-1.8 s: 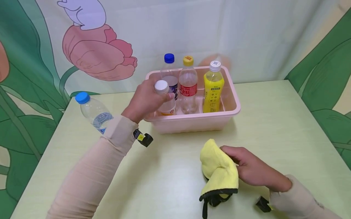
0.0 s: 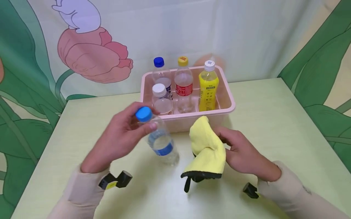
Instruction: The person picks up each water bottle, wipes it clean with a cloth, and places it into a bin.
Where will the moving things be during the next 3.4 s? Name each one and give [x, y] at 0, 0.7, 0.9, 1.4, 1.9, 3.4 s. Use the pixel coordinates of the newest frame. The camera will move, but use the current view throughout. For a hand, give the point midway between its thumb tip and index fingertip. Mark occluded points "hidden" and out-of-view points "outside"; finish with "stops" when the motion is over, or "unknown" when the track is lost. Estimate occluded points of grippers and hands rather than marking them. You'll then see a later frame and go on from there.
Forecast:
water bottle with light blue cap and blue label: [159, 139] [191, 142] [192, 140] [190, 145] [186, 145] [187, 99]
yellow cloth with black trim: [206, 152] [207, 154] [207, 154] [206, 168] [200, 161] [203, 156]
left hand: [155, 115] [192, 121] [192, 125] [185, 128] [186, 128] [183, 88]

